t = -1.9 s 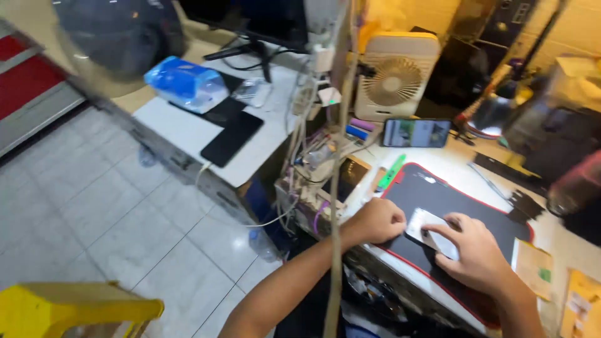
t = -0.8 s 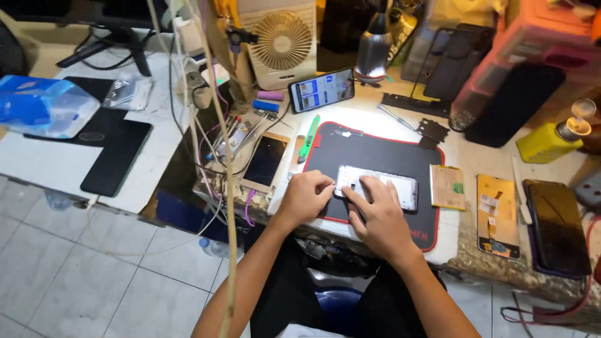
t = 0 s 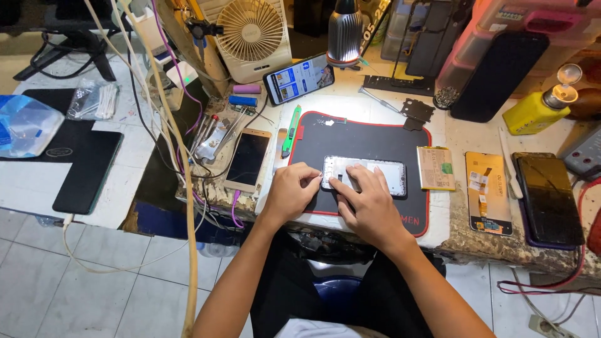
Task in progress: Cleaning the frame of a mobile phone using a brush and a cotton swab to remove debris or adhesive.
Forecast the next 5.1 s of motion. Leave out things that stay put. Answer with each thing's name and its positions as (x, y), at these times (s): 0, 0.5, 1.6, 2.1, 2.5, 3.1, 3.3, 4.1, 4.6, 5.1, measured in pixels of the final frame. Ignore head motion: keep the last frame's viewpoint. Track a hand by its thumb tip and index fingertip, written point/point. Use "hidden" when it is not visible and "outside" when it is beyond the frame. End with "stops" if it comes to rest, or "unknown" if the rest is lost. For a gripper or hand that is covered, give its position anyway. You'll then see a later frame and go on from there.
thin metal scraping tool: (317, 176) (319, 172) hidden (319, 171) (322, 156) (352, 156) (362, 157) hidden hidden hidden
left hand: (319, 178)/(324, 177) (321, 172)/(323, 170) (324, 171)/(323, 171) (322, 175)/(323, 175) (318, 162)/(320, 161) (326, 157)/(328, 156) (357, 160)/(356, 158) (385, 161)/(382, 159) (394, 159)/(392, 156) (397, 166)/(396, 164)

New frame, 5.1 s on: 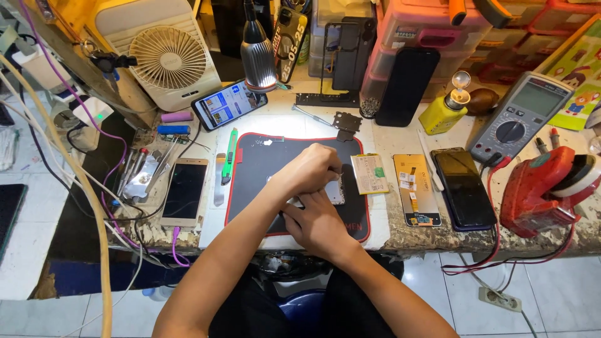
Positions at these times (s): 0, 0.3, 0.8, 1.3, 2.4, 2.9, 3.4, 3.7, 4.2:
phone frame: (310, 191) (308, 190) (311, 190) (306, 194) (238, 276) (260, 250) (262, 244) (265, 248) (250, 276)
thin metal scraping tool: hidden hidden hidden (246, 180) (223, 202) stops
left hand: (336, 177)/(336, 176) (338, 180)/(337, 178) (333, 175)/(333, 174) (240, 186)/(248, 184) (247, 260)/(234, 216) (287, 274)/(271, 205) (288, 269)/(269, 197) (284, 277)/(273, 207) (286, 269)/(283, 201)
right hand: (288, 211)/(282, 208) (288, 212)/(285, 211) (286, 212)/(283, 210) (285, 217)/(277, 204) (243, 296)/(249, 259) (293, 267)/(285, 222) (301, 253)/(294, 217) (295, 269)/(287, 225) (292, 259)/(281, 232)

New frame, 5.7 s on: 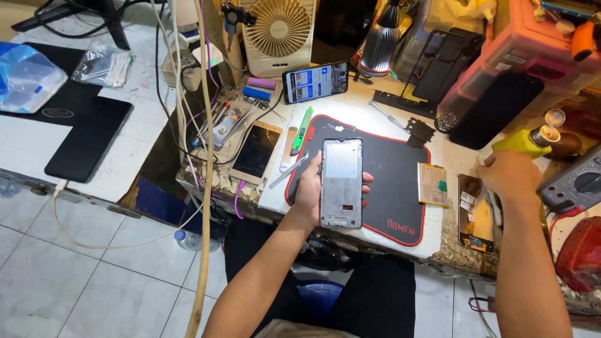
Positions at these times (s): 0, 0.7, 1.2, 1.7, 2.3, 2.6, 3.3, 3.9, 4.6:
phone frame: (342, 183) (344, 200) (332, 253) (305, 265) (291, 263) (290, 259) (284, 260) (278, 261) (319, 230)
white toothbrush: (494, 199) (430, 184) (333, 225) (312, 238) (320, 205) (321, 198) (320, 202) (362, 181) (363, 178)
left hand: (320, 150)/(366, 167) (341, 167)/(374, 180) (338, 221)/(358, 205) (303, 234)/(320, 213) (287, 231)/(303, 215) (283, 224)/(297, 206) (279, 227)/(293, 204) (272, 228)/(290, 203) (310, 196)/(328, 178)
right hand: (481, 170)/(484, 169) (450, 200)/(437, 191) (338, 214)/(348, 212) (315, 226)/(329, 223) (329, 196)/(342, 200) (331, 194)/(346, 199) (330, 199)/(343, 204) (371, 179)/(371, 187) (366, 192)/(359, 193)

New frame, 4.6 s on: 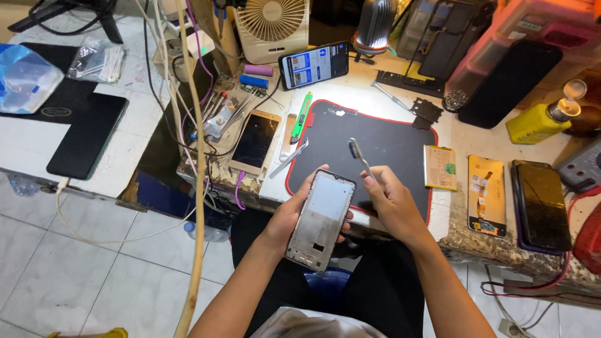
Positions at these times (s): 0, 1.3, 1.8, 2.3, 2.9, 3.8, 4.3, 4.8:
phone frame: (320, 220) (322, 173) (332, 177) (335, 179) (334, 176) (334, 171) (342, 178) (345, 179)
white toothbrush: (365, 165) (404, 184) stops
left hand: (310, 185)/(328, 166) (313, 142)/(341, 147) (318, 146)/(355, 154) (319, 147)/(350, 148) (317, 148)/(333, 127) (312, 156)/(332, 141) (321, 157)/(331, 131) (327, 164)/(335, 134)
right hand: (368, 179)/(362, 181) outside outside outside (357, 177)/(359, 153) (302, 218)/(305, 170) (352, 147)/(347, 156) (350, 137)/(342, 148)

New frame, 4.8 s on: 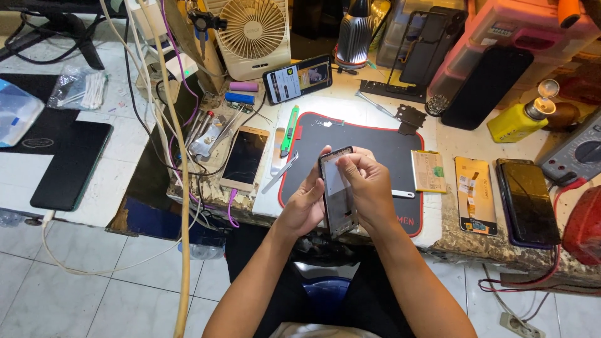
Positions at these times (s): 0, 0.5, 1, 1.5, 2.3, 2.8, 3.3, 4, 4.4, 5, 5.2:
phone frame: (339, 192) (341, 197) (342, 199) (343, 199) (333, 198) (312, 187) (314, 227) (298, 256) (297, 249) (300, 253) (306, 256)
white toothbrush: (399, 193) (399, 193) (399, 193) (399, 193) (399, 193) (366, 186) (334, 163) (317, 180) (327, 166) (311, 200) (310, 194)
left hand: (320, 178)/(325, 147) (325, 188)/(328, 152) (328, 191)/(330, 156) (325, 189)/(329, 154) (310, 171)/(322, 145) (289, 161)/(323, 155) (300, 193)/(315, 172) (286, 223)/(300, 201) (286, 222)/(301, 193) (293, 221)/(309, 202) (300, 225)/(321, 207)
right hand: (341, 151)/(334, 162) (342, 152)/(339, 164) (344, 155)/(341, 167) (345, 152)/(345, 172) (332, 163)/(336, 159) (370, 191)/(368, 183) (348, 164)/(342, 164) (335, 179)/(336, 185) (343, 167)/(342, 175) (327, 196)/(328, 199) (324, 192)/(326, 195)

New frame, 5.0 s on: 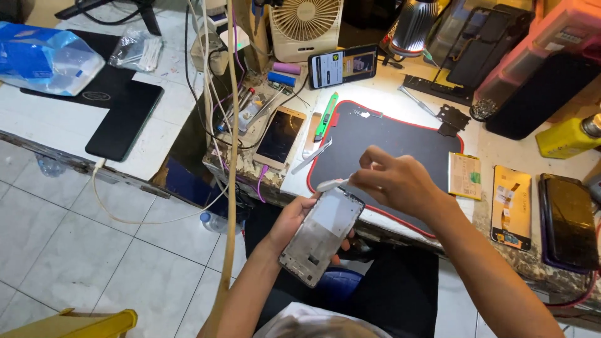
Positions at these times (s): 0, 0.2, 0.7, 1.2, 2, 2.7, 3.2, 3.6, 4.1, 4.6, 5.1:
phone frame: (321, 236) (327, 239) (320, 236) (319, 224) (316, 218) (320, 205) (322, 203) (324, 198) (339, 169) (341, 141) (308, 109)
white toothbrush: (344, 182) (344, 177) (342, 187) (363, 147) (365, 186) (377, 182) (359, 207) (381, 179) (374, 181) (356, 176) (368, 193)
left hand: (318, 204)/(336, 188) (325, 208)/(348, 195) (319, 203)/(343, 187) (315, 191)/(335, 172) (311, 188)/(330, 163) (313, 177)/(335, 151) (317, 178)/(341, 150) (313, 169)/(332, 142) (325, 144)/(341, 114) (314, 121)/(330, 90) (274, 95)/(268, 60)
right hand: (358, 183)/(359, 185) (356, 178)/(357, 181) (352, 189)/(358, 191) (374, 154)/(376, 159) (381, 186)/(376, 192) (385, 179)/(383, 188) (368, 203)/(368, 203) (387, 181)/(385, 183) (381, 183)/(384, 191) (362, 176)/(368, 182) (373, 189)/(374, 203)

